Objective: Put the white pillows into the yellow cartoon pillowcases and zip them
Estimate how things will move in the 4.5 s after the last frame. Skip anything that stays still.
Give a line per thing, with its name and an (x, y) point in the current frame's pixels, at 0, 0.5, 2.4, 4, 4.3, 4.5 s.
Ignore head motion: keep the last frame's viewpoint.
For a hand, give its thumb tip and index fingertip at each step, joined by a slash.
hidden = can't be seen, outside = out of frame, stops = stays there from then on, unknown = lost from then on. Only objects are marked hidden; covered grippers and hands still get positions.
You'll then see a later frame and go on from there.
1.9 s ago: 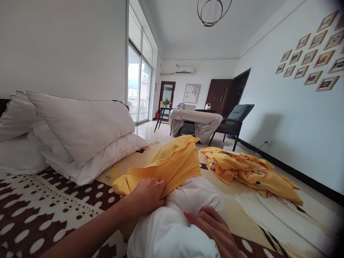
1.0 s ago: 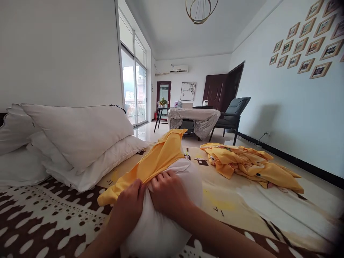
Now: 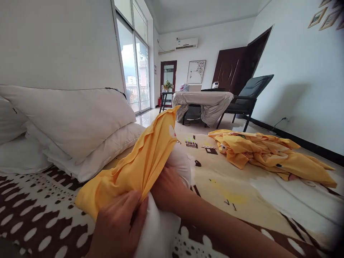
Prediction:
white pillow: (193, 207) (213, 206) (232, 171) hidden hidden hidden
yellow cartoon pillowcase: (141, 163) (190, 132) (217, 143) (272, 221) outside outside
left hand: (145, 199)/(138, 217) (229, 157)/(218, 169) (172, 160)/(176, 163) (195, 186)/(189, 172) (181, 177)/(183, 180) (180, 174)/(171, 160)

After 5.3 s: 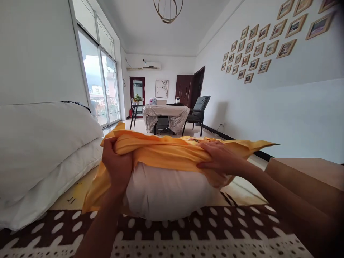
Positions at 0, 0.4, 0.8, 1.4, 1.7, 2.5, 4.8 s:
white pillow: (167, 190) (172, 177) (153, 185) (150, 181) (147, 184) (174, 221) hidden
yellow cartoon pillowcase: (169, 158) (168, 122) (168, 215) (170, 206) (170, 207) (167, 187) (167, 198)
left hand: (130, 147)/(122, 140) (121, 116)/(109, 113) (137, 170)/(138, 166) (141, 163)/(138, 162) (142, 159)/(143, 162) (122, 205)/(122, 216) (78, 123)/(73, 129)
right hand: (196, 163)/(196, 151) (199, 124)/(212, 129) (167, 167)/(166, 160) (151, 184)/(148, 171) (151, 187)/(149, 173) (227, 167)/(224, 162) unknown

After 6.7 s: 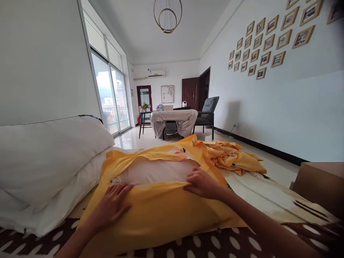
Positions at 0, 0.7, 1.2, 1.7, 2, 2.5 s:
white pillow: (156, 173) (162, 155) (163, 183) (169, 180) (168, 168) (169, 196)
yellow cartoon pillowcase: (159, 197) (162, 202) (167, 215) (172, 219) (170, 153) (172, 173)
left hand: (127, 200)/(132, 186) (136, 157)/(120, 165) (138, 186)/(135, 191) (125, 167)/(128, 166) (116, 156)/(119, 155) (131, 182)/(133, 182)
right hand: (184, 189)/(194, 191) (190, 157)/(197, 162) (192, 176)/(195, 178) (216, 157)/(215, 155) (223, 150)/(218, 147) (210, 186)/(209, 188)

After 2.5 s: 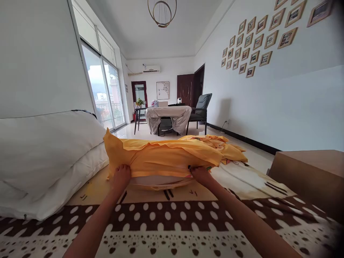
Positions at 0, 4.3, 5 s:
yellow cartoon pillowcase: (164, 161) (162, 183) (163, 187)
right hand: (197, 172)/(196, 173) (207, 183)/(202, 184) (231, 196)/(230, 198)

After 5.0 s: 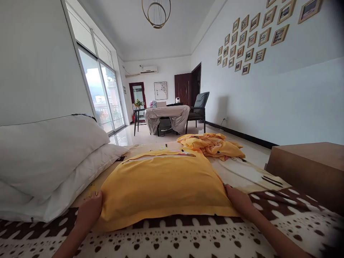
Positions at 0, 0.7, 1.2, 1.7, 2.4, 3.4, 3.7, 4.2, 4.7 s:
white pillow: hidden hidden hidden hidden hidden hidden (155, 159) (158, 174) (150, 188)
yellow cartoon pillowcase: (164, 186) (165, 184) (162, 186) (161, 182) (159, 177) (161, 171) (155, 152) (156, 163) (154, 167)
left hand: (94, 201)/(98, 201) (117, 195)/(115, 202) (114, 191)/(116, 190) (129, 184)/(126, 188) (130, 163)/(128, 168) (132, 130)/(129, 140) (139, 164)/(135, 169) (130, 176)/(134, 168) (126, 176)/(132, 176)
right hand: (230, 191)/(229, 194) (212, 181)/(210, 182) (208, 175)/(206, 174) (185, 173)/(186, 180) (170, 167)/(172, 167) (185, 128)/(186, 136) (182, 160)/(181, 163) (190, 172)/(188, 168) (188, 164)/(185, 164)

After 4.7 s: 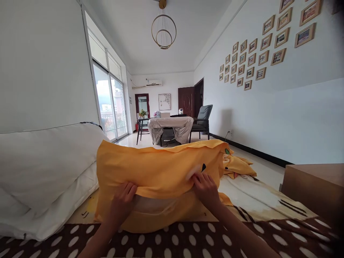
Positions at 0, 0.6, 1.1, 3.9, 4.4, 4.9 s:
white pillow: (156, 205) (154, 217) hidden (142, 208) (158, 188) (152, 192)
yellow cartoon pillowcase: (160, 181) (161, 187) (157, 188) (153, 168) (155, 169) (159, 172)
left hand: (130, 189)/(136, 190) (103, 153)/(105, 153) (96, 154)/(88, 163) (108, 134)/(91, 147) (122, 150)/(116, 159) (119, 152)/(119, 150)
right hand: (196, 180)/(193, 180) (225, 173)/(224, 167) (233, 142)/(230, 148) (227, 114)/(224, 118) (174, 175)/(166, 165) (179, 174)/(176, 178)

